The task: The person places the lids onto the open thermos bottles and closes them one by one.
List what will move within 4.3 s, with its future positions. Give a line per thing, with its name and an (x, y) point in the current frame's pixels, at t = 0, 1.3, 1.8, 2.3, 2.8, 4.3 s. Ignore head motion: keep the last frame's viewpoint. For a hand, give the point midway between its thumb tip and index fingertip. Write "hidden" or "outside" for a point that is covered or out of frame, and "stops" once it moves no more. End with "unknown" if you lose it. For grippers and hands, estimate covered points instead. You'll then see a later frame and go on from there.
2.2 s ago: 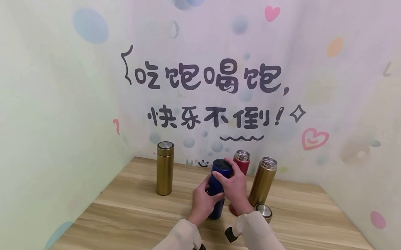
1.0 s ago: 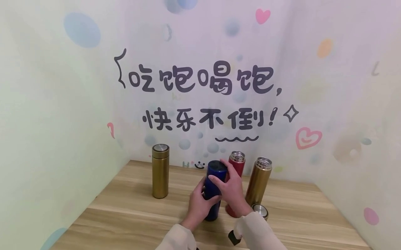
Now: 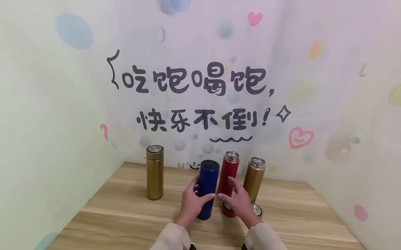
blue thermos bottle: (207, 189) (186, 175) (183, 174) stops
red lid with steel top: (228, 210) (228, 207) (228, 207) (229, 206) (230, 204) (236, 209)
left hand: (206, 182) (186, 168) (182, 167) (182, 170) (182, 178) (226, 166)
right hand: (223, 184) (225, 204) (227, 206) (227, 204) (227, 203) (231, 207)

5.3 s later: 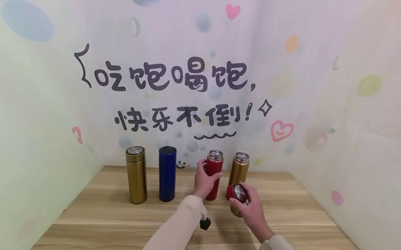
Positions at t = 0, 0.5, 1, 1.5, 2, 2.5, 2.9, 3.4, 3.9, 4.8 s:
red thermos bottle: (213, 175) (211, 176) (210, 178) (206, 179) (203, 180) (201, 182) stops
red lid with steel top: (237, 194) (236, 190) (233, 187) (230, 185) (227, 180) (224, 174) (221, 169) (218, 163) (212, 160) (206, 157)
left hand: (213, 165) (212, 166) (211, 166) (207, 167) (204, 169) (202, 170) stops
right hand: (233, 190) (233, 186) (231, 184) (228, 181) (225, 177) (223, 170) (221, 166) (217, 160) (212, 156) (204, 153)

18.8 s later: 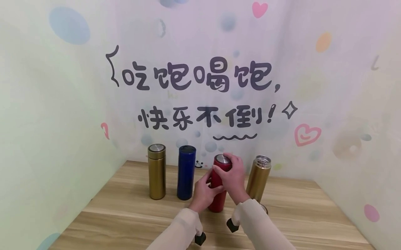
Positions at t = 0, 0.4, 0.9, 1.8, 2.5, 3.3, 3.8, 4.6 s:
red thermos bottle: (219, 186) (219, 186) (219, 186) (219, 186) (220, 186) (217, 181) (213, 179) (212, 176)
red lid with steel top: (222, 162) (222, 162) (223, 162) (223, 162) (223, 160) (219, 158) (215, 156) (214, 154)
left hand: (219, 174) (219, 174) (218, 174) (219, 174) (219, 174) (217, 170) (213, 168) (212, 166)
right hand: (218, 159) (218, 159) (219, 159) (219, 159) (221, 158) (236, 176) (244, 189) (253, 201)

